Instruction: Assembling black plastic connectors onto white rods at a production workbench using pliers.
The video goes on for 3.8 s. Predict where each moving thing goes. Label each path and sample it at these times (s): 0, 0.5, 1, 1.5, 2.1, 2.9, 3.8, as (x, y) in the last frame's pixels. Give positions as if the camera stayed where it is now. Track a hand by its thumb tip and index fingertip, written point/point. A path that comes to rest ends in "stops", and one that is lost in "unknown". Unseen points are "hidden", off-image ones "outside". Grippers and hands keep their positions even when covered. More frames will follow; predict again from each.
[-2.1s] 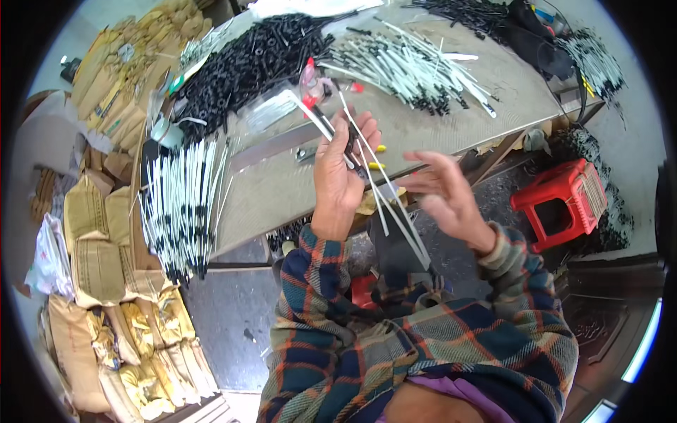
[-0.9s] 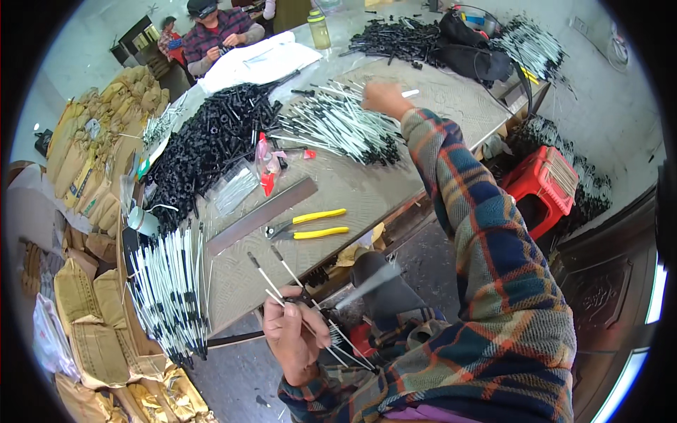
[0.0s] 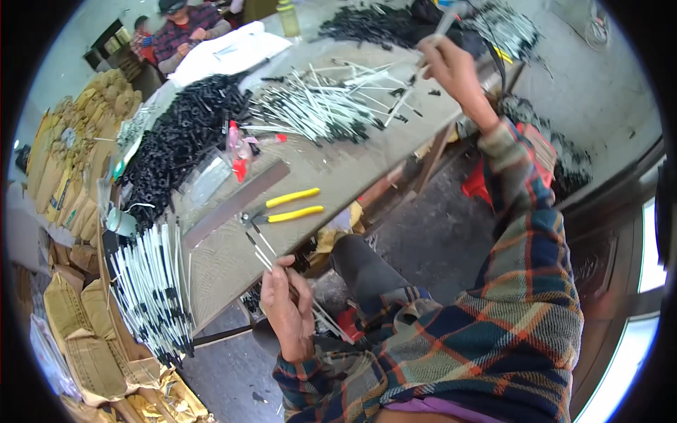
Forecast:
bundle of white rods with black connectors: (288, 288) (334, 280) (332, 275) (244, 276) (243, 285) (289, 304) (289, 283)
hinged white rod with black connectors: (421, 66) (404, 84) (401, 19) (214, 293) (241, 266) hidden hidden
hinged white rod with black connectors: hidden hidden hidden hidden hidden (387, 117) (338, 134)
left hand: (275, 266)/(293, 260) (314, 260)/(333, 271) (316, 251)/(333, 245) (218, 272)/(210, 246) (222, 272)/(221, 249) (260, 284)/(263, 265) (278, 268)/(292, 252)
right hand: (419, 52)/(417, 53) (402, 39)/(405, 56) (478, 5)/(452, 9) (313, 282)/(296, 277) (318, 229)/(293, 228) (394, 147)/(389, 154) (399, 197)/(388, 205)

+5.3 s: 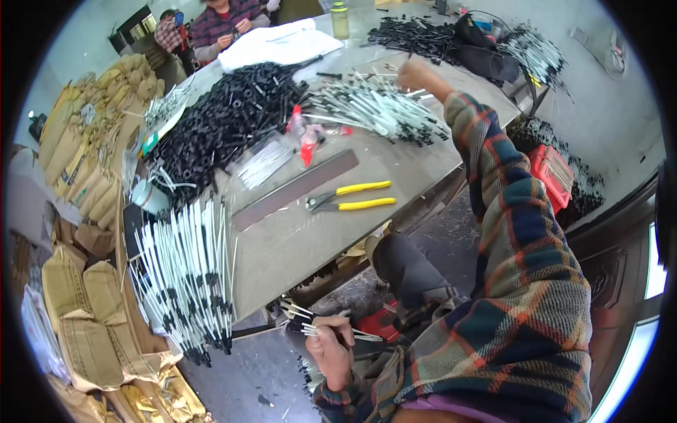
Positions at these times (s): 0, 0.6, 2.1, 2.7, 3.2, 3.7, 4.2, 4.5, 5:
bundle of white rods with black connectors: (330, 330) (368, 299) (357, 320) (334, 262) (346, 349) (344, 281) (365, 267) (373, 260) (372, 244)
hinged white rod with black connectors: hidden hidden (374, 71) (358, 234) hidden hidden hidden hidden hidden
hinged white rod with black connectors: hidden hidden hidden hidden hidden (462, 97) (378, 61) (392, 49) (457, 198)
left hand: (319, 327)/(339, 322) (356, 288)/(377, 293) (325, 312)/(352, 311) (311, 255)/(315, 231) (311, 363)/(326, 340) (325, 262)/(332, 250) (355, 244)/(366, 234) (370, 240)/(379, 230) (351, 223)/(361, 208)
right hand: (396, 82)/(405, 85) (378, 108)/(381, 105) (384, 83)/(386, 85) (414, 251)/(405, 249) (358, 98)/(363, 97) (474, 117)/(466, 115) (373, 77)/(375, 77) (394, 24)/(395, 40) (462, 227)/(459, 234)

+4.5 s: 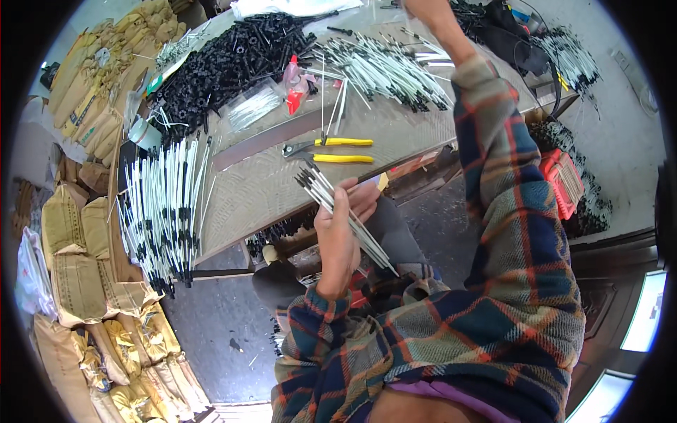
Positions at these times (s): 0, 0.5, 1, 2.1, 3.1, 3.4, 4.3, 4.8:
bundle of white rods with black connectors: (341, 215) (342, 198) (277, 242) (269, 244) (314, 237) (313, 231) (261, 264) (234, 257)
hinged white rod with black connectors: (402, 8) (441, 169) (245, 214) hidden hidden hidden hidden hidden
hinged white rod with black connectors: (336, 104) (336, 104) (342, 103) (252, 219) hidden hidden hidden hidden
left hand: (339, 193)/(354, 185) (322, 172)/(339, 160) (247, 228)/(233, 207) (264, 221)/(260, 207) (340, 233)/(339, 216) (336, 229)/(341, 214) (243, 251)/(252, 237) (210, 240)/(216, 217)
right hand: outside (439, 202)/(436, 209) (355, 76)/(363, 78) (319, 243)/(282, 207) (320, 228)/(335, 221) (322, 215)/(327, 212) (368, 57)/(369, 57) (371, 27)/(374, 25)

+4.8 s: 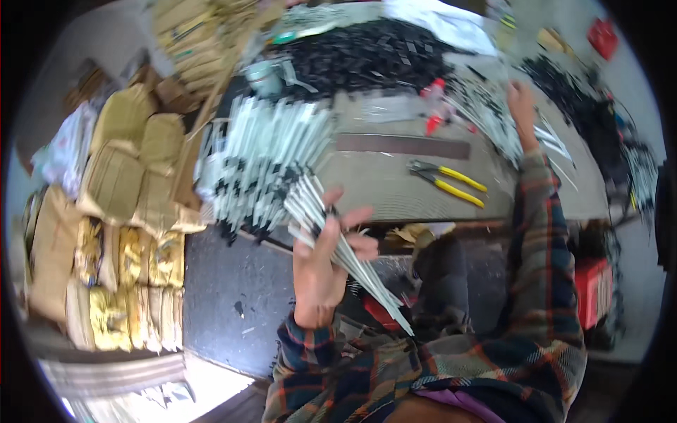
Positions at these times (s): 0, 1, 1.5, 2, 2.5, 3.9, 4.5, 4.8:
bundle of white rods with black connectors: (338, 245) (337, 251) (309, 264) (333, 253) (354, 236) (388, 287) (355, 243) (400, 303)
hinged white rod with black connectors: (512, 87) (370, 236) (342, 242) (371, 232) (379, 232) hidden hidden hidden
left hand: (325, 220)/(332, 200) (358, 236)/(349, 223) (318, 257)/(323, 248) (320, 223)/(312, 201) (325, 209)/(331, 194) (422, 301)/(436, 278) (445, 300)/(458, 253) (416, 355)/(436, 342)
right hand: (500, 85)/(502, 83) (389, 247)/(392, 243) (379, 229)/(361, 199) (396, 273)/(395, 259) (420, 304)/(408, 302) (401, 227)/(362, 217) (398, 286)/(370, 296) (454, 227)/(375, 233)

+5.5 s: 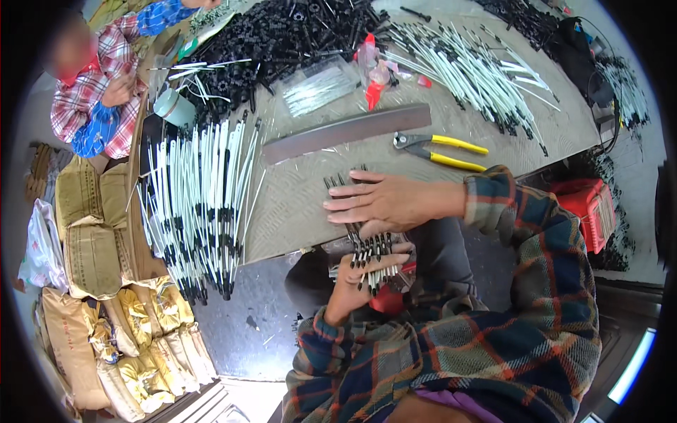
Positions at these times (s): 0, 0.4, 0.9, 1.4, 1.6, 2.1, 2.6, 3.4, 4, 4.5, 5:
bundle of white rods with black connectors: (368, 243) (361, 228) (357, 219) (365, 233) (363, 229) (364, 225) (361, 215) (362, 229) (360, 230) (361, 227) (361, 234)
thin metal wire: hidden hidden hidden (376, 221) (371, 220) (371, 216) (369, 208) (371, 221) (364, 224) (358, 222) (356, 234)
left hand: (397, 269)/(404, 257) (377, 248)/(386, 225) (362, 227)/(369, 197) (369, 236)/(375, 211) (363, 236)/(364, 212) (362, 234)/(362, 216) (360, 226)/(361, 211) (367, 240)/(379, 216) (363, 242)/(370, 237) (358, 244)/(366, 242) (345, 246)/(353, 242)
right hand: (366, 233)/(333, 215) (317, 99)/(316, 88) (322, 79)/(316, 79) (402, 212)/(385, 210) (398, 215)/(379, 210) (397, 221)/(382, 208) (398, 200)/(389, 193) (395, 219)/(394, 207) (393, 227)/(384, 212) (392, 226)/(372, 216) (395, 227)/(370, 221)

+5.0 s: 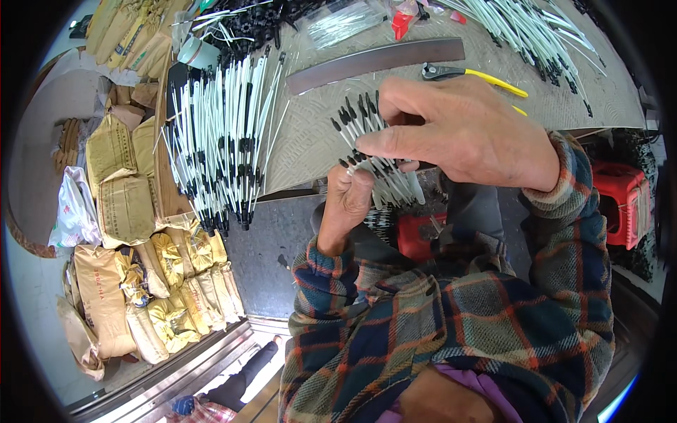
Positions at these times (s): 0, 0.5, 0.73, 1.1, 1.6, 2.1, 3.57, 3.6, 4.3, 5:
bundle of white rods with black connectors: (376, 159) (374, 161) (371, 163) (372, 160) (377, 166) (387, 166) (383, 152) (381, 152) stops
thin metal wire: (365, 154) (367, 157) (361, 159) (352, 155) (347, 156) hidden (371, 149) (369, 150) (356, 156) (357, 157)
left hand: (359, 172)/(373, 171) (369, 168)/(382, 179) (370, 172)/(377, 185) (356, 171)/(364, 184) (375, 171)/(380, 172) (412, 192)/(415, 169) (406, 169)/(412, 150) (408, 167)/(414, 149) (399, 169)/(406, 152) (401, 169)/(405, 153)
right hand: (411, 152)/(378, 139) (392, 154)/(387, 143) (386, 158)/(381, 141) (373, 160)/(358, 149) (366, 153)/(360, 144) (394, 158)/(364, 147) (342, 9)/(343, 11) (342, 5)/(342, 6) (415, 99)/(406, 91) (415, 95)/(412, 88)

